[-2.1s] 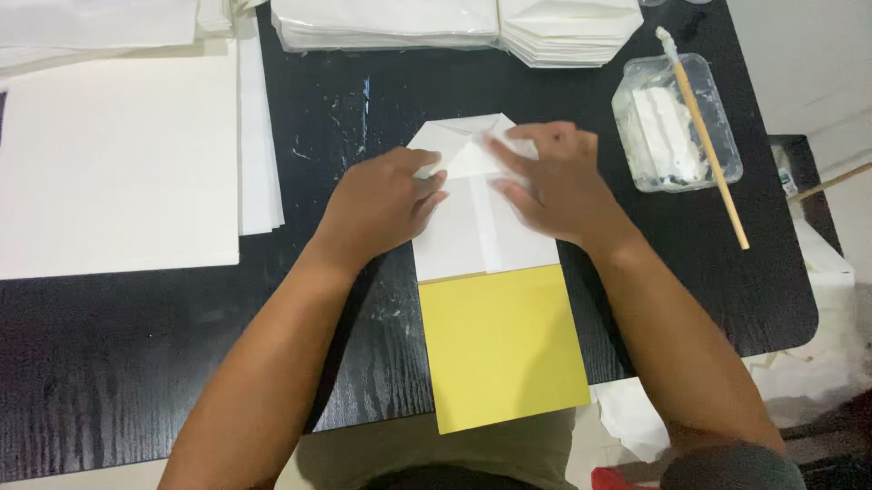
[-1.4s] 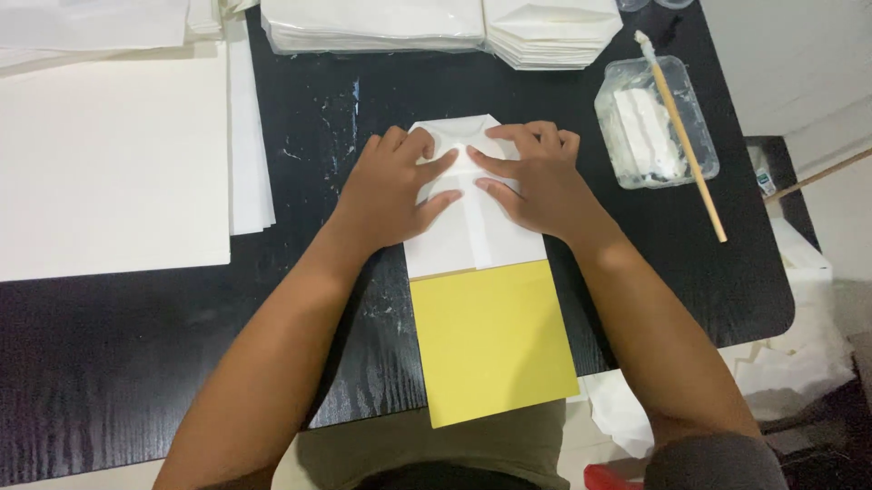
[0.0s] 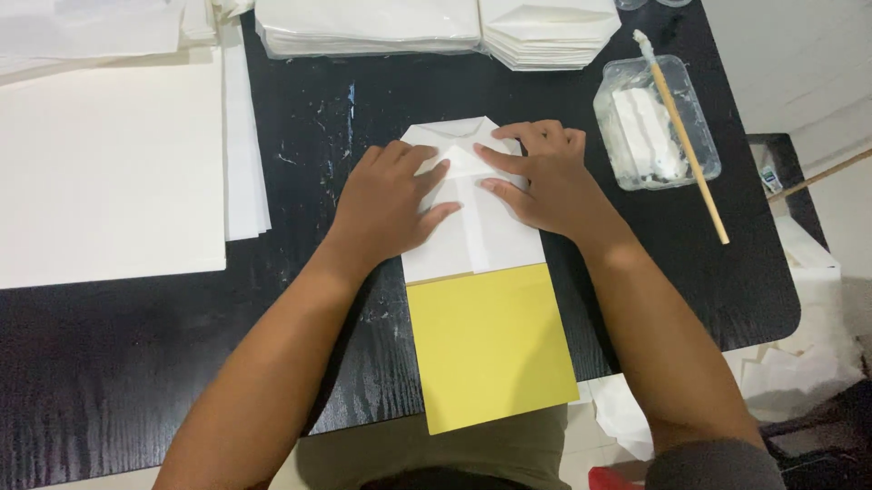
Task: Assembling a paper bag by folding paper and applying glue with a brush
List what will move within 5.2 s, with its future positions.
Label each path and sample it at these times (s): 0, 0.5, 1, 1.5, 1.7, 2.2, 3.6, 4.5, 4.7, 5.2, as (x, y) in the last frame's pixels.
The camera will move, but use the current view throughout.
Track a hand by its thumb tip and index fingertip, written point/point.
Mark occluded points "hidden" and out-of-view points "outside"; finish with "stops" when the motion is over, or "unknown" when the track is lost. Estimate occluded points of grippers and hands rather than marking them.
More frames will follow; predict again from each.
long wooden glue brush: (683, 136) (683, 136) (683, 136) (683, 136) (683, 136) (683, 136) (850, 98) (834, 95) (793, 91) (778, 89)
left hand: (454, 206)/(447, 167) (455, 200)/(441, 184) (455, 200)/(439, 181) (458, 206)/(449, 166) (458, 201)/(448, 160) (470, 203)/(458, 145) (451, 182)/(448, 153) (456, 194)/(451, 165) stops
right hand: (485, 182)/(472, 154) (488, 178)/(474, 152) (487, 178)/(465, 156) (471, 182)/(452, 157) (484, 173)/(471, 149) (761, 92)/(762, 84) (853, 91)/(832, 89) (773, 79)/(780, 71) (738, 86)/(744, 72) (724, 84)/(724, 76)

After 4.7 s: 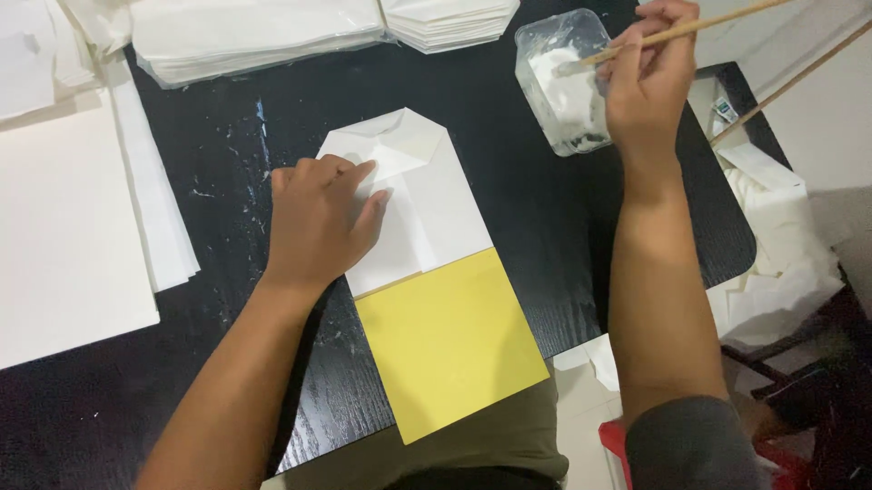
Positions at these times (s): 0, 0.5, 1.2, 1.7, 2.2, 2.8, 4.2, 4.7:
white paper bag with yellow card insert: (417, 250) (417, 251) (417, 251) (418, 252) (418, 253) (418, 251) (418, 251) (432, 261)
long wooden glue brush: (688, 29) (673, 29) (686, 28) (682, 27) (688, 27) (727, 33) (675, 36) (673, 35)
left hand: (381, 195)/(371, 170) (381, 195)/(370, 169) (381, 196)/(370, 171) (382, 197)/(373, 169) (383, 196)/(372, 169) (363, 188)/(353, 151) (356, 186)/(333, 135) (371, 192)/(346, 141)
right hand: (640, 31)/(642, 16) (624, 32)/(623, 24) (640, 28)/(636, 21) (637, 29)/(635, 23) (641, 23)/(645, 23) (680, 17)/(692, 8) (633, 31)/(651, 34) (636, 31)/(646, 36)

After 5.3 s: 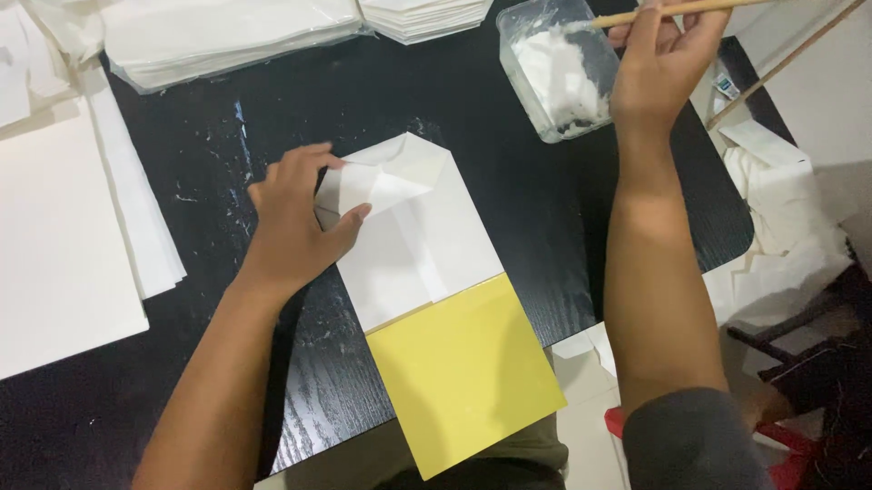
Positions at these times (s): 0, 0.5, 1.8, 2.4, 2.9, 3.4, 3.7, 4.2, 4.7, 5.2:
white paper bag with yellow card insert: (428, 279) (426, 280) (431, 287) (430, 283) (420, 283) (414, 277) (402, 275) (423, 279) (427, 285) (426, 286)
long wooden glue brush: (688, 8) (675, 6) (661, 14) (714, 10) (548, 59) (432, 113) (475, 89) (474, 83) (456, 111) (450, 117)
left hand: (362, 213)/(343, 170) (364, 212)/(359, 169) (374, 216)/(388, 203) (399, 217)/(395, 180) (435, 225)/(402, 157) (439, 228)/(400, 153) (404, 185)/(377, 154) (369, 130)/(352, 150) (374, 120)/(382, 138) (348, 103)/(355, 118)
right hand: outside (625, 6)/(641, 2) (623, 10)/outside outside (518, 61)/(546, 54) (394, 116)/(417, 103) (486, 80)/(515, 65) (468, 87)/(484, 58) (432, 121)/(437, 87) (428, 129)/(431, 91)

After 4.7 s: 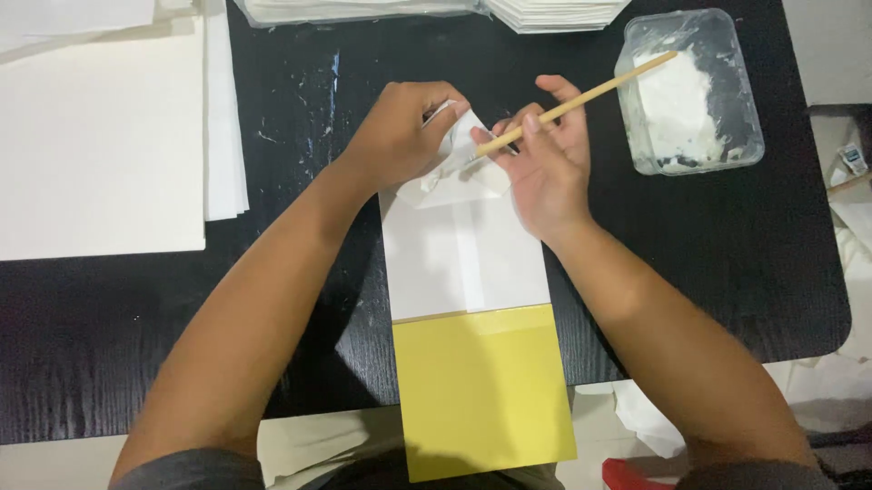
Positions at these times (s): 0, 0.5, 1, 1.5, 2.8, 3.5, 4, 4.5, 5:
white paper bag with yellow card insert: (467, 286) (466, 286) (469, 290) (467, 285) (449, 281) stops
long wooden glue brush: (552, 116) (544, 121) (547, 118) (546, 113) (609, 70) (596, 94) (589, 97) (579, 99) (581, 100)
left hand: (463, 104)/(465, 125) (442, 80)/(445, 98) (464, 136)/(473, 101) (438, 197)/(423, 156) (495, 218)/(472, 145) stops
right hand: (524, 120)/(539, 85) (517, 128)/(532, 88) (520, 126)/(532, 88) (530, 111)/(542, 72) (512, 79)/(542, 62) (474, 118)/(499, 92) (469, 119)/(493, 95) (465, 115)/(489, 91) (474, 115)/(502, 92)

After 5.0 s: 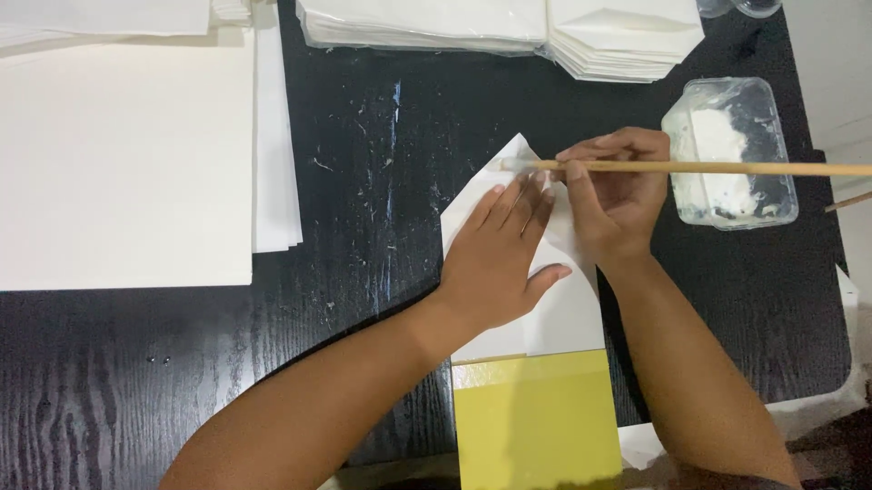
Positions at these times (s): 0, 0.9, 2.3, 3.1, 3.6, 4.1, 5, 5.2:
long wooden glue brush: (689, 167) (698, 157) (697, 173) (701, 161) (698, 144) (699, 160) (712, 159) (708, 155)
right hand: (568, 167)/(601, 148) (575, 149)/(605, 134) (577, 152)/(607, 151) (626, 136)/(666, 144) (592, 135)/(626, 130) (597, 146)/(625, 134) (602, 158)/(622, 137) (595, 150)/(619, 134)

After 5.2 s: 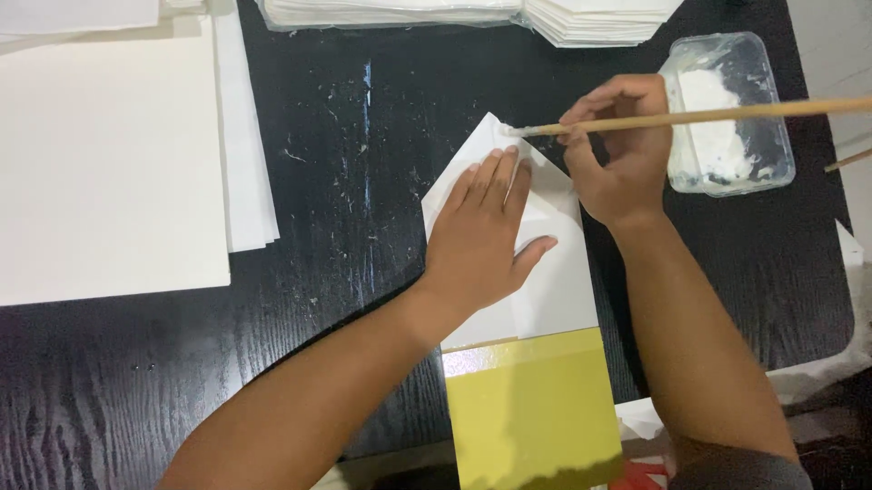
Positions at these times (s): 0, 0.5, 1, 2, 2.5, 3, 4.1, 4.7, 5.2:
long wooden glue brush: (695, 117) (703, 84) (714, 95) (718, 109) (720, 107) (842, 130) (743, 113) (767, 140) (767, 140)
left hand: (556, 238)/(526, 164) (557, 241)/(526, 171) (557, 240)/(528, 169) (558, 241)/(528, 170) (558, 240)/(528, 171) (558, 243)/(533, 172) (562, 248)/(541, 180) (505, 204)/(464, 146) (500, 203)/(446, 144)
right hand: (577, 121)/(600, 102) (587, 97)/(619, 85) (589, 109)/(621, 91) (594, 134)/(617, 99) (592, 129)/(614, 97) (816, 45)/(797, 15) (733, 141)/(742, 82) (680, 104)/(702, 73) (538, 185)/(554, 160)

